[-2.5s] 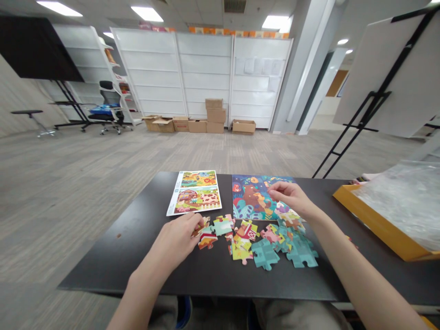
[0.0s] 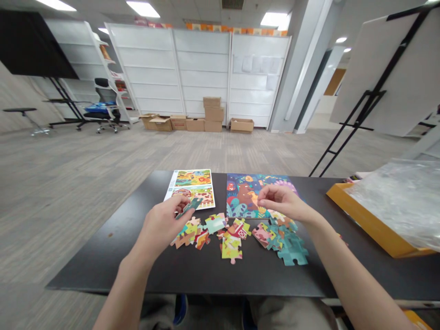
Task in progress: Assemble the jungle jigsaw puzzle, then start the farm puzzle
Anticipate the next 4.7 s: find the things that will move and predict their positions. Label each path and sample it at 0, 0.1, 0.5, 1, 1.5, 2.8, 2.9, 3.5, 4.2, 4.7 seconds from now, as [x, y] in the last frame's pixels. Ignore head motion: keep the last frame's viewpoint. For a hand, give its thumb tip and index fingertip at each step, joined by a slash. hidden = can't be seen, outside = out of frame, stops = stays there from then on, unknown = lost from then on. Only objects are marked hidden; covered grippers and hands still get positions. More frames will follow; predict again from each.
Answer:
cow-patterned puzzle piece: [190, 207] [186, 214] [186, 234] [180, 240] stops
pink puzzle piece: [262, 236] [262, 236] [262, 236] [261, 234] [260, 229] [220, 225] [220, 225] [218, 224] stops
brown and green corner puzzle piece: hidden hidden hidden hidden hidden hidden hidden [242, 218] [189, 202] [161, 233]
teal-backed farm puzzle piece: hidden hidden hidden hidden hidden [265, 231] [264, 229] [247, 212] [252, 198] [247, 204]
left hand: [191, 209]/[189, 205] [188, 214]/[187, 212] [197, 241]/[195, 235] [203, 237]/[198, 234] [228, 220]/[225, 223] [218, 214]/[219, 210] [219, 214]/[220, 211] [252, 232]/[246, 204] [196, 197]/[191, 190] [170, 223]/[169, 219]
right hand: [259, 204]/[261, 203] [257, 206]/[260, 206] [255, 207]/[259, 208] [266, 245]/[259, 227] [258, 225]/[263, 226] [268, 236]/[262, 220] [266, 235]/[262, 219] [250, 214]/[250, 200] [253, 199]/[256, 188] [250, 206]/[253, 191]

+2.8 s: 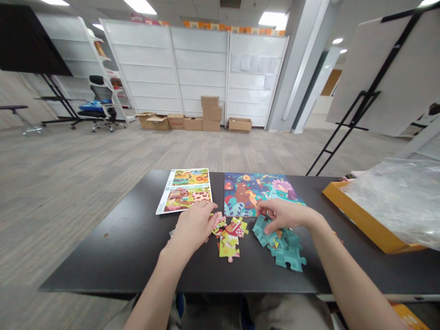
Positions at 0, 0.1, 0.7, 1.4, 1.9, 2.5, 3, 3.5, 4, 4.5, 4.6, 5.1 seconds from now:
brown and green corner puzzle piece: hidden hidden [240, 217] [186, 201] [158, 233] stops
teal-backed farm puzzle piece: [262, 229] [261, 228] [245, 211] [249, 197] [244, 203] [242, 204] [232, 213] [230, 221] hidden hidden hidden hidden
cream and brown puzzle piece: [277, 218] [277, 218] [277, 218] [277, 218] [277, 218] [277, 218] [277, 218] [277, 218] [278, 216] [278, 215] [279, 218] [249, 247]
left hand: [216, 213]/[217, 210] [216, 213]/[218, 210] [250, 231]/[244, 203] [193, 197]/[188, 189] [167, 222]/[166, 219] [187, 211]/[186, 210] [234, 214]/[232, 210] [222, 223]/[225, 224] [222, 237]/[228, 235] [223, 238]/[227, 237] [223, 236]/[228, 235] [223, 233]/[228, 233]
right hand: [266, 235]/[260, 219] [263, 233]/[259, 218] [247, 213]/[248, 199] [251, 198]/[254, 187] [247, 204]/[250, 190] [245, 205]/[247, 192] [236, 217]/[236, 200] [255, 190]/[254, 186] [276, 219]/[274, 207] [275, 217]/[276, 210] [275, 214]/[278, 210] [243, 243]/[249, 237]

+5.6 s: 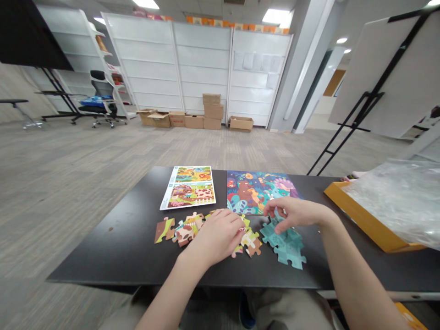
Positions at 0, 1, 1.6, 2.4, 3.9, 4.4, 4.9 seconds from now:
red and pale green puzzle piece: [272, 229] [261, 222] [243, 208] [255, 222] [259, 232] stops
teal-backed brown and green puzzle piece: [291, 254] [291, 254] [291, 254] [291, 254] [291, 254] [291, 249] [300, 246]
left hand: [244, 231]/[242, 233] [251, 222]/[254, 213] [250, 206]/[241, 200] [255, 225]/[258, 218] [249, 220]/[250, 219] stops
right hand: [274, 233]/[267, 219] [262, 228]/[262, 218] [249, 217]/[250, 215] [284, 222]/[278, 210] [324, 248]/[316, 245] [289, 250]/[294, 234] [298, 246]/[305, 243]

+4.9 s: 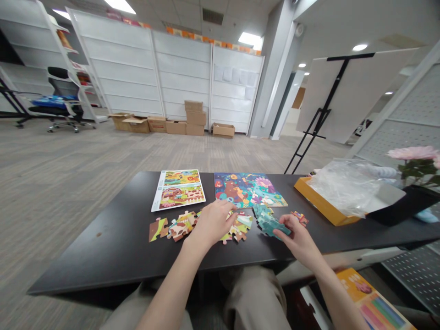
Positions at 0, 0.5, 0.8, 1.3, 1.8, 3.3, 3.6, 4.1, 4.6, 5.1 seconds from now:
teal-backed brown and green puzzle piece: [276, 226] [290, 218] [289, 219] [287, 222] [287, 222] [287, 222] [287, 222] [287, 222] hidden hidden
pale blue and brown puzzle piece: hidden hidden hidden hidden [265, 218] [265, 218] [265, 218] [294, 218] stops
left hand: [235, 214]/[235, 213] [234, 215]/[234, 215] [233, 216]/[233, 216] [236, 216]/[235, 217] [232, 215]/[232, 215] [261, 247]/[256, 243] [261, 246]/[256, 244] [259, 244]/[253, 241] stops
right hand: [276, 228]/[281, 226] [294, 220]/[290, 219] [288, 226]/[288, 220] [277, 226]/[277, 220] [267, 226]/[272, 218] [272, 226]/[272, 218] [272, 227]/[272, 220] [300, 228]/[302, 222] [286, 223]/[286, 220] [265, 217]/[270, 210]

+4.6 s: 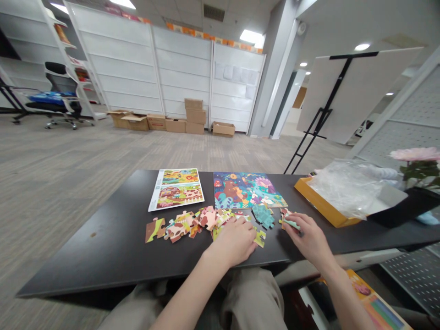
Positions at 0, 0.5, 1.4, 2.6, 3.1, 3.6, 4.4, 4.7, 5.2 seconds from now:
pale blue and green puzzle piece: [263, 216] [264, 216] [275, 233] stops
right hand: [286, 224]/[285, 221] [264, 218]/[269, 210] [278, 243]/[277, 237] [262, 216]/[262, 207] [262, 218]/[264, 210] [263, 222]/[261, 223] [265, 211]/[262, 205] [264, 212]/[262, 205] [270, 201]/[272, 201]

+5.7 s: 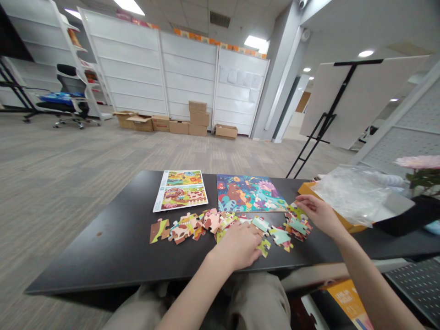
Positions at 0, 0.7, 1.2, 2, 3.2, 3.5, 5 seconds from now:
pale blue sky puzzle piece: [261, 224] [261, 224] [261, 224] [265, 221] [233, 198] [233, 199] hidden
lime green puzzle piece: [296, 210] [266, 209] [279, 226] stops
left hand: [260, 252]/[256, 250] [236, 230]/[232, 232] [230, 225]/[226, 227] [234, 223]/[230, 225] [227, 201]/[227, 196] [227, 200]/[227, 195] [232, 205]/[233, 201]
right hand: [296, 204]/[297, 202] [259, 202]/[260, 204] [272, 218]/[276, 222] [263, 222]/[265, 218] [236, 208]/[231, 191] [235, 208]/[229, 192] [266, 181]/[265, 180]

